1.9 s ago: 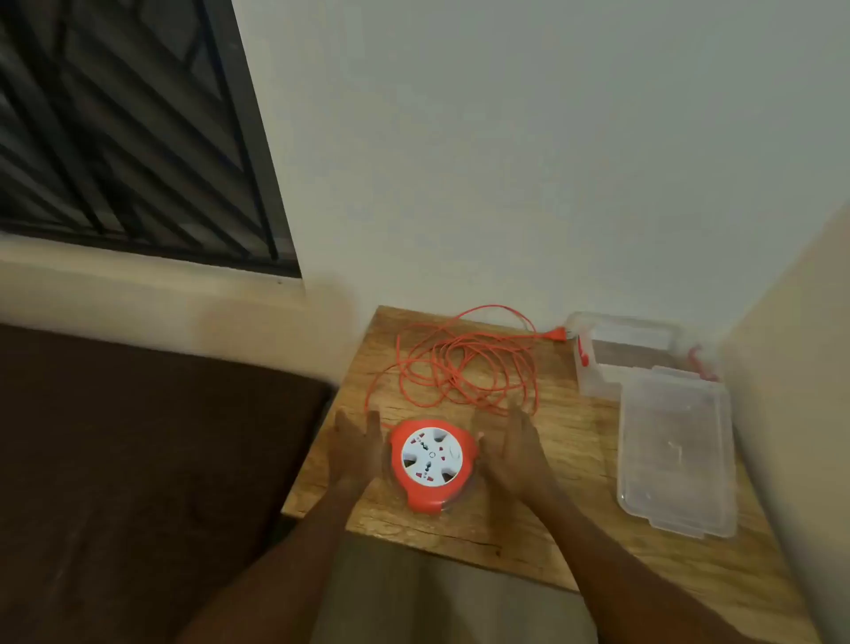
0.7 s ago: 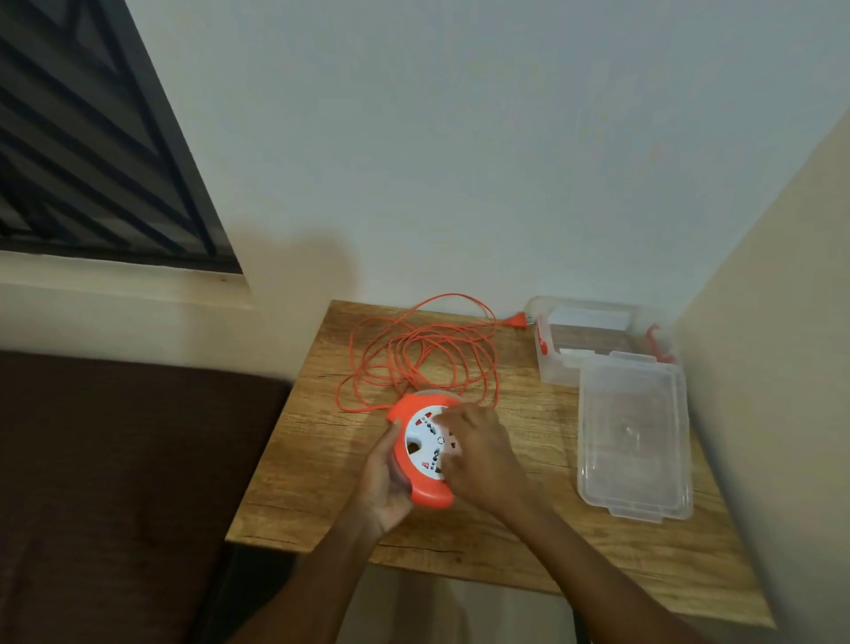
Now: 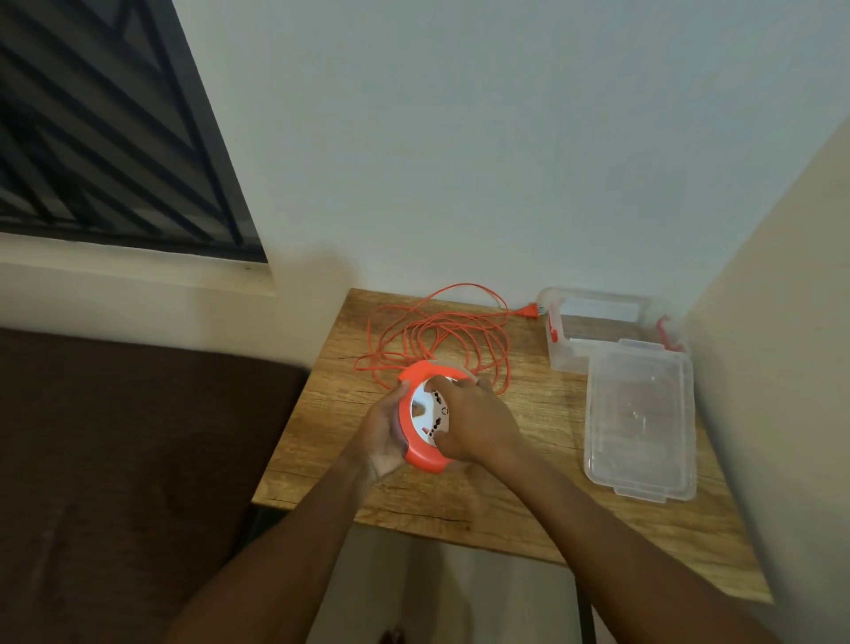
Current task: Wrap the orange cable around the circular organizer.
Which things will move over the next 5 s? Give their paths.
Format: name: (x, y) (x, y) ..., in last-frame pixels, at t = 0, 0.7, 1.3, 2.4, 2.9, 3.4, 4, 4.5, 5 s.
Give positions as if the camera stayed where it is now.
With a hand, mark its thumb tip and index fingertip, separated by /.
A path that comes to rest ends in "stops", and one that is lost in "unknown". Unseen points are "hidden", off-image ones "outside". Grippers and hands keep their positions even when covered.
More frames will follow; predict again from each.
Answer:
orange and white extension cable reel: (436, 414) (448, 394) (454, 403) (457, 394) (471, 399) (470, 393) (483, 395) (470, 383) (485, 395)
left hand: (415, 384)/(433, 398) (427, 365)/(443, 367) (426, 369)/(458, 374) (430, 358)/(457, 368) (456, 367)/(471, 362) (442, 357)/(474, 367) (470, 365)/(479, 358) (443, 344)/(470, 354) (480, 373)/(487, 366)
right hand: (439, 433)/(429, 384) (434, 402)/(451, 358) (462, 422)/(439, 374) (467, 417)/(439, 369) (465, 372)/(479, 395) (468, 408)/(461, 359) (475, 378)/(477, 395) (474, 403)/(458, 355) (493, 374)/(483, 400)

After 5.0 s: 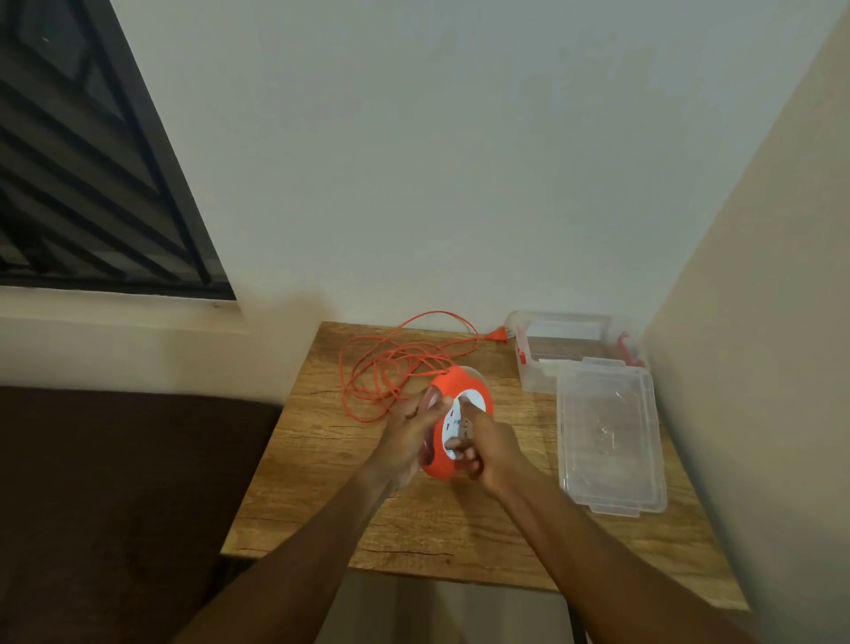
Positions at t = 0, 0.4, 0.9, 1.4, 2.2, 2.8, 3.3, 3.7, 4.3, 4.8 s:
orange and white extension cable reel: (456, 422) (443, 407) (448, 407) (438, 404) (443, 393) (445, 380) (455, 397) (450, 409) (452, 428) (441, 426)
left hand: (450, 401)/(457, 393) (419, 376)/(439, 376) (431, 376)/(445, 372) (411, 372)/(434, 372) (410, 358)/(433, 359) (412, 342)/(443, 345) (428, 362)/(449, 363) (416, 378)/(441, 381) (429, 395)/(448, 396) (411, 394)/(437, 400)
right hand: (463, 401)/(455, 427) (442, 427)/(447, 380) (434, 403)/(459, 379) (443, 420)/(453, 379) (423, 395)/(447, 353) (449, 398)/(442, 350) (440, 395)/(469, 369) (458, 424)/(474, 406) (438, 431)/(463, 400) (455, 440)/(462, 403)

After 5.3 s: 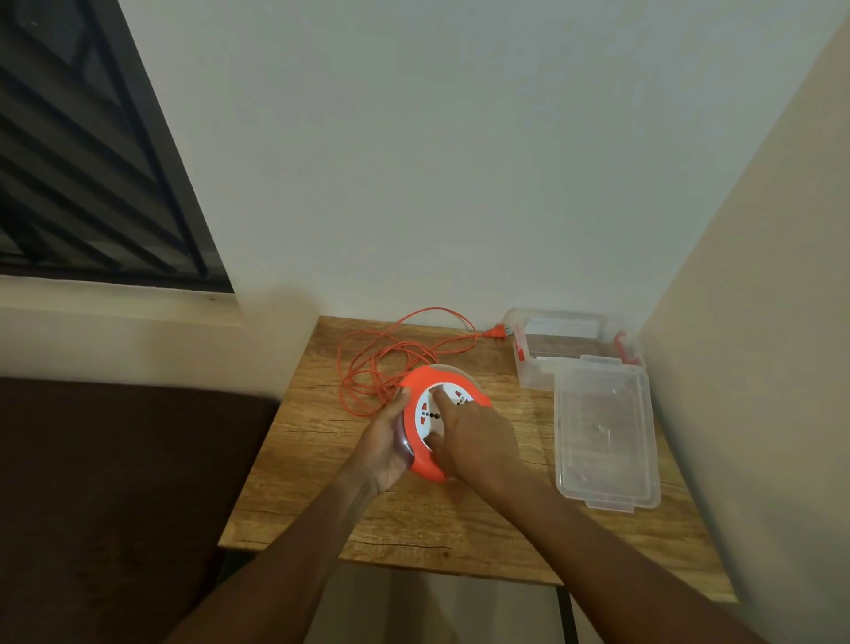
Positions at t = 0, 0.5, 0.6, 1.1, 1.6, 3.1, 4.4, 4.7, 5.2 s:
orange and white extension cable reel: (442, 421) (456, 420) (450, 416) (437, 423) (443, 413) (443, 401) (439, 394) (447, 393) (435, 386)
left hand: (411, 388)/(437, 394) (446, 391)/(455, 394) (430, 385)/(446, 385) (405, 390)/(431, 395) (412, 381)/(436, 382) (417, 369)/(436, 369) (413, 366)/(430, 363) (443, 386)/(440, 391) (416, 366)/(427, 358)
right hand: (428, 427)/(436, 382) (471, 395)/(457, 420) (465, 400)/(456, 423) (433, 446)/(422, 397) (426, 419)/(443, 375) (427, 407)/(449, 364) (424, 399)/(441, 363) (464, 388)/(444, 401) (436, 408)/(433, 352)

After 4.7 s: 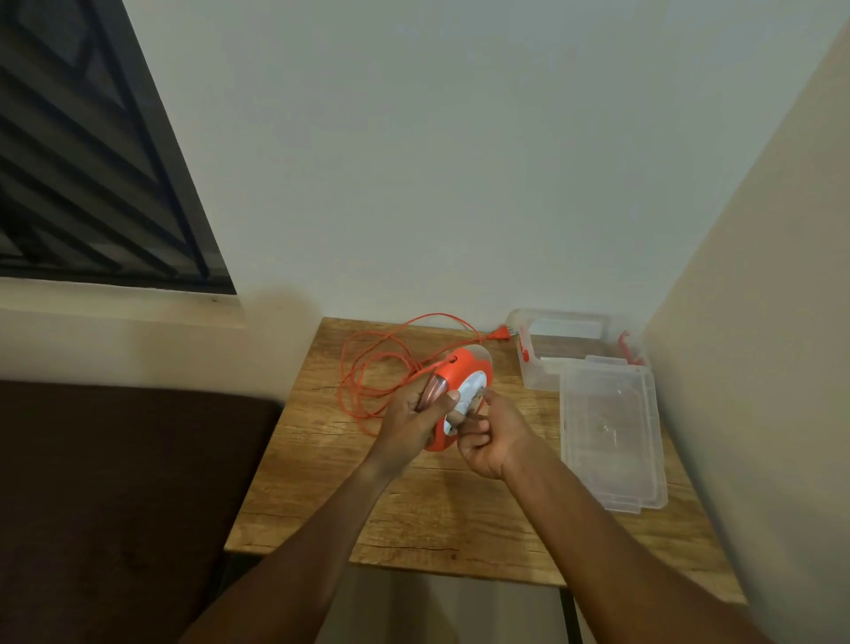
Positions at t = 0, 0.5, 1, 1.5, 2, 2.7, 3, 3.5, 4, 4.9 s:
orange and white extension cable reel: (456, 396) (443, 389) (434, 382) (444, 386) (444, 379) (440, 375) (446, 376) (436, 377) (437, 374) (430, 376)
left hand: (452, 388)/(448, 393) (424, 368)/(434, 360) (407, 356)/(424, 350) (425, 363)/(435, 351) (423, 358)/(435, 347) (421, 350)/(433, 336) (437, 358)/(447, 350) (404, 352)/(423, 345) stops
right hand: (472, 390)/(452, 403) (445, 411)/(440, 354) (443, 404)/(441, 347) (429, 382)/(454, 355) (448, 378)/(442, 389) (426, 377)/(448, 334) (456, 354)/(447, 376) (443, 398)/(444, 354) (416, 373)/(440, 334) (449, 368)/(444, 383)

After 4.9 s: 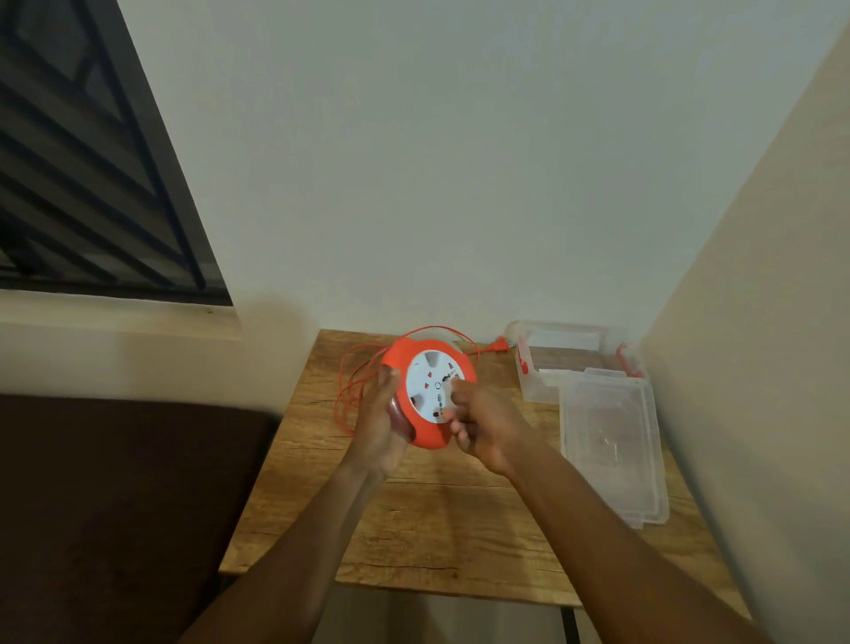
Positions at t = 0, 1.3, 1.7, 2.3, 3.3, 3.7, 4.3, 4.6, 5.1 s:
orange and white extension cable reel: (430, 390) (444, 388) (434, 377) (436, 377) (434, 376) (437, 376) (434, 374) (424, 369) (435, 383)
left hand: (404, 370)/(417, 360) (440, 373)/(445, 376) (408, 355)/(418, 343) (422, 356)/(426, 342) (402, 352)/(421, 338) (418, 355)/(427, 342) (402, 350)/(414, 339) (386, 347)/(409, 340) (418, 360)/(426, 349)
right hand: (450, 382)/(445, 397) (461, 374)/(449, 382) (434, 399)/(437, 351) (426, 363)/(442, 357) (417, 376)/(447, 335) (424, 374)/(445, 338) (438, 389)/(449, 397) (425, 375)/(438, 323) (426, 359)/(441, 372)

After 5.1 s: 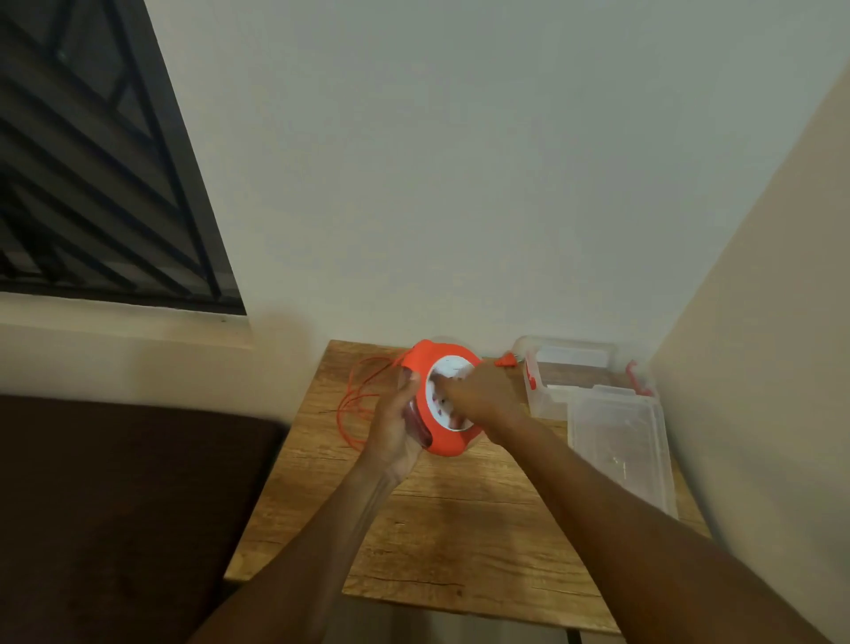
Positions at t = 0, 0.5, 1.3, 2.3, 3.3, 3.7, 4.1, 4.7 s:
orange and white extension cable reel: (444, 396) (443, 408) (436, 407) (429, 402) (429, 403) (432, 413) (439, 409) (444, 424)
left hand: (427, 372)/(435, 362) (422, 368)/(458, 376) (414, 380)/(443, 370) (412, 378)/(437, 362) (409, 380)/(426, 364) (419, 393)/(438, 380) (420, 392)/(440, 378) (430, 411)/(455, 408)
right hand: (435, 372)/(450, 385) (449, 390)/(442, 408) (443, 426)/(463, 391) (436, 415)/(430, 355) (434, 401)/(454, 412) (425, 409)/(436, 367) (429, 409)/(439, 369) (449, 422)/(439, 427)

